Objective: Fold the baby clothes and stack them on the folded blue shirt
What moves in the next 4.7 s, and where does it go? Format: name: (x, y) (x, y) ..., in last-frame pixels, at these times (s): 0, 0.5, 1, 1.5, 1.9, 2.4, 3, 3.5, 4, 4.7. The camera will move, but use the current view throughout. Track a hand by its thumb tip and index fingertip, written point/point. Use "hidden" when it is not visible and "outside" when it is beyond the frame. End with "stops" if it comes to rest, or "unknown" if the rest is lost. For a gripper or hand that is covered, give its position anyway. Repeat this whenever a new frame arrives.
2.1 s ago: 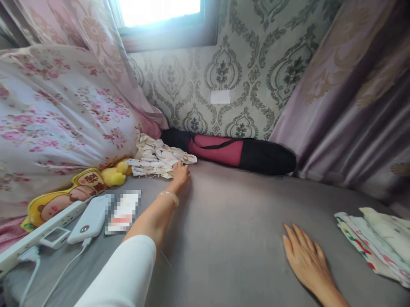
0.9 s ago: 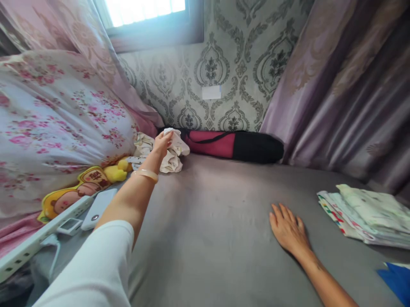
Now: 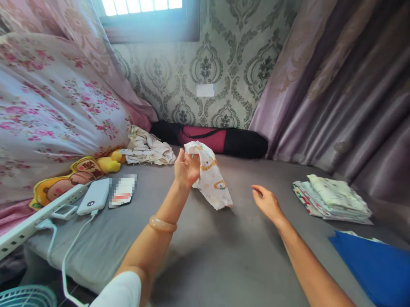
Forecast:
white long-sleeved baby shirt with lion print: (209, 175) (217, 183) (213, 195) (210, 196) (211, 195) (233, 191) (232, 185) (237, 173) (237, 162) (234, 163)
left hand: (184, 145)/(200, 145) (208, 169)/(219, 173) (237, 220)/(234, 209) (240, 250)/(246, 243) (240, 253)/(246, 246) (226, 220)/(229, 210) (203, 184)/(210, 182) (200, 132)/(201, 131) (200, 124)/(199, 125) (200, 132)/(196, 132)
right hand: (254, 190)/(249, 187) (225, 185)/(225, 182) (235, 210)/(238, 220) (215, 203)/(215, 201) (219, 195)/(218, 200) unknown

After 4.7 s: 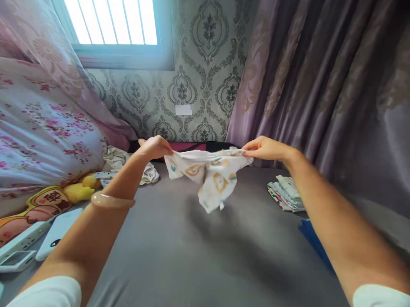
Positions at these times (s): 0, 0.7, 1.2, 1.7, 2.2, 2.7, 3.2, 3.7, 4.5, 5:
white long-sleeved baby shirt with lion print: (211, 175) (217, 168) (211, 173) (214, 178) (208, 217) (206, 222) (206, 213) stops
left hand: (180, 150)/(177, 150) (191, 151)/(190, 150) unknown
right hand: (240, 156)/(241, 158) (241, 158)/(242, 157) (248, 149)/(247, 148) (258, 153)/(257, 154) (242, 169)/(241, 170) (231, 185)/(229, 184) (229, 185)/(229, 186) (239, 184)/(239, 190) (264, 208)/(265, 210) (270, 187)/(273, 184)

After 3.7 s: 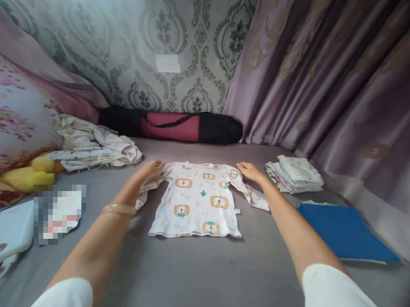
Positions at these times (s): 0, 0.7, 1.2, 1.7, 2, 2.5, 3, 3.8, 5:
left hand: (165, 165)/(163, 168) (143, 189)/(141, 191) (142, 191)/(140, 192) unknown
right hand: (238, 164)/(237, 171) (264, 190)/(265, 192) (274, 169)/(276, 165) (220, 180)/(219, 174) (212, 182)/(218, 172) (219, 180)/(219, 172) (236, 213)/(244, 227) (236, 221)/(233, 214) (160, 174)/(159, 174)

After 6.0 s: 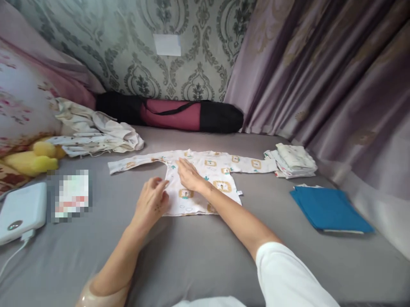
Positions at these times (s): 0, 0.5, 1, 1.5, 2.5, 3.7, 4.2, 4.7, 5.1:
left hand: (167, 194)/(171, 184) (191, 204)/(184, 185) (207, 181)/(205, 183) (234, 172)/(232, 168) (227, 165)/(221, 157) (268, 175)/(261, 168) (263, 168)/(262, 170) (242, 142)/(239, 142) (209, 145)/(203, 142)
right hand: (179, 172)/(175, 162) (205, 189)/(205, 176) (238, 189)/(237, 192) (241, 201)/(240, 202) (228, 206)/(226, 191) (243, 204)/(243, 204) (241, 206)/(242, 211) stops

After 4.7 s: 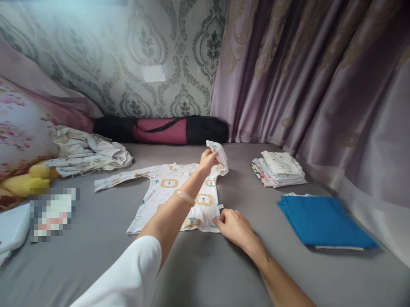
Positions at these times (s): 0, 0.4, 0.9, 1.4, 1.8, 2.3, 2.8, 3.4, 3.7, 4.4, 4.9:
left hand: (220, 153)/(218, 153) (187, 157)/(182, 155) (171, 166)/(168, 168) (168, 166)/(166, 168) (205, 187)/(209, 178) (210, 194)/(212, 183) (200, 187)/(206, 182) (166, 170)/(162, 172) (168, 173)/(165, 174) (161, 169)/(162, 168) (184, 173)/(183, 166)
right hand: (216, 219)/(221, 224) (217, 219)/(222, 225) (216, 217)/(224, 224) (213, 161)/(209, 161) (208, 163)/(206, 165) (208, 160)/(205, 161) (205, 158)/(204, 152) (190, 169)/(196, 162) (181, 177)/(184, 169) (181, 178)/(181, 171) (187, 174)/(189, 166)

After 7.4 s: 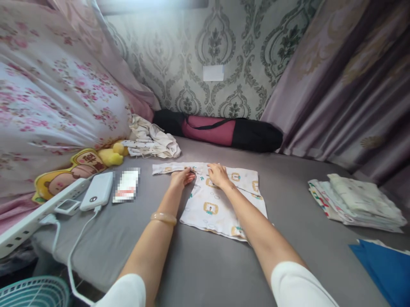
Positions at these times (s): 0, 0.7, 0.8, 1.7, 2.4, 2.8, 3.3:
right hand: (210, 169)/(207, 166) (202, 159)/(202, 160) (202, 159)/(202, 160) (200, 177)/(195, 175) (198, 166)/(197, 163) (190, 166)/(197, 161) (199, 158)/(200, 156)

